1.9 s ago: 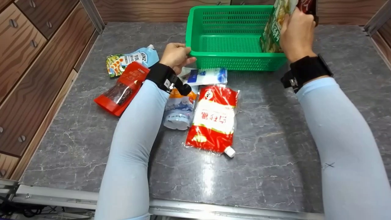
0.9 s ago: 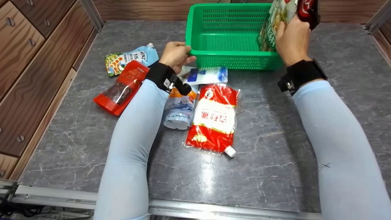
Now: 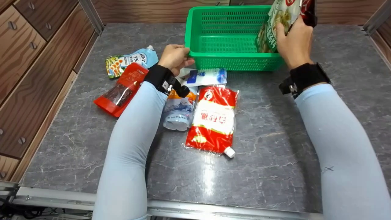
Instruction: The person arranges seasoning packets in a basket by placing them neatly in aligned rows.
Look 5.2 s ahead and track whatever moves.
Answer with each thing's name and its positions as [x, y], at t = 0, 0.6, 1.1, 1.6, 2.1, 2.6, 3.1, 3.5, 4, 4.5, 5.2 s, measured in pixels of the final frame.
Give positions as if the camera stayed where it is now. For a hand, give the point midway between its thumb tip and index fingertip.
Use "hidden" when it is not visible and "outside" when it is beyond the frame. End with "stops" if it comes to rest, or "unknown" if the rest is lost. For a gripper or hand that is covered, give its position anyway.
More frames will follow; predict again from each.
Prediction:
white and green soup seasoning packet with dark packet backing: [278, 21] [282, 23] [286, 25] [287, 27] [286, 27] [286, 27] [290, 26] stops
red and white sugar pouch with spout: [213, 119] [213, 119] [213, 119] [213, 119] [213, 119] [213, 119] [213, 119] [213, 119] [214, 119] [214, 119] [224, 122]
left hand: [195, 54] [194, 55] [193, 56] [193, 55] [192, 55] [193, 55] [205, 67] [214, 83] [221, 101] [224, 102] [225, 100]
right hand: [287, 25] [296, 25] [308, 25] [313, 24] [320, 21] [311, 23] [281, 53] [260, 80] [243, 107] [235, 116] [244, 117]

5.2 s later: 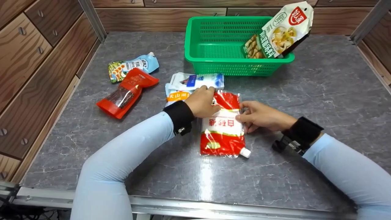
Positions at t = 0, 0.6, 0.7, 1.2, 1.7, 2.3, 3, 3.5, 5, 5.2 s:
red and white sugar pouch with spout: [221, 123] [229, 127] [230, 128] [236, 131] [236, 132] [236, 126] [235, 103] [235, 79] [244, 49] [249, 50]
left hand: [222, 103] [226, 105] [226, 105] [234, 105] [236, 110] [236, 105] [227, 85] [218, 66] [220, 56] [223, 61]
right hand: [240, 119] [241, 116] [242, 114] [245, 115] [245, 115] [248, 110] [266, 88] [278, 63] [283, 52] [289, 48]

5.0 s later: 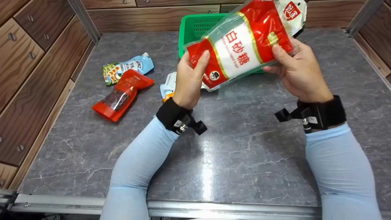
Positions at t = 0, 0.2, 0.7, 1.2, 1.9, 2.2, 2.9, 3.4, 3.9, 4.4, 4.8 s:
red and white sugar pouch with spout: [236, 48] [242, 48] [246, 54] [246, 62] [242, 89] [240, 94] [241, 99] [243, 102] [244, 102] [248, 98] [248, 97]
left hand: [213, 55] [216, 60] [222, 70] [231, 85] [241, 96] [240, 93] [241, 93] [245, 94] [241, 96] [217, 77] [190, 60]
right hand: [276, 49] [283, 45] [286, 44] [283, 47] [266, 65] [260, 72] [264, 77] [261, 88] [259, 88] [265, 85] [265, 87]

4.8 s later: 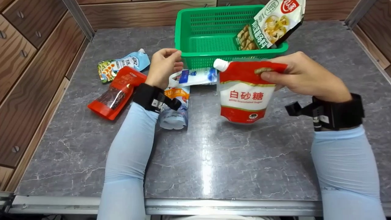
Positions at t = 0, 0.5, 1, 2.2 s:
red and white sugar pouch with spout: [246, 93] [247, 92] [248, 86] [256, 11]
right hand: [264, 82] [265, 81] [266, 72] outside

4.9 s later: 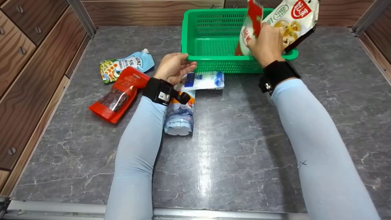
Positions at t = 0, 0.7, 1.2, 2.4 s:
left hand: [194, 59] [194, 61] [193, 60] [183, 61]
right hand: [258, 39] [266, 40] [264, 38] [276, 24]

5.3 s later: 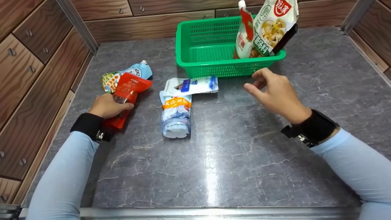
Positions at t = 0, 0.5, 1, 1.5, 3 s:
red dried chili pouch with clear window: [125, 98] [141, 90] [170, 92] [211, 89] [238, 80]
left hand: [133, 108] [148, 101] [175, 100] [216, 98] [230, 86]
right hand: [254, 86] [253, 87] [250, 89] [242, 89] [249, 79]

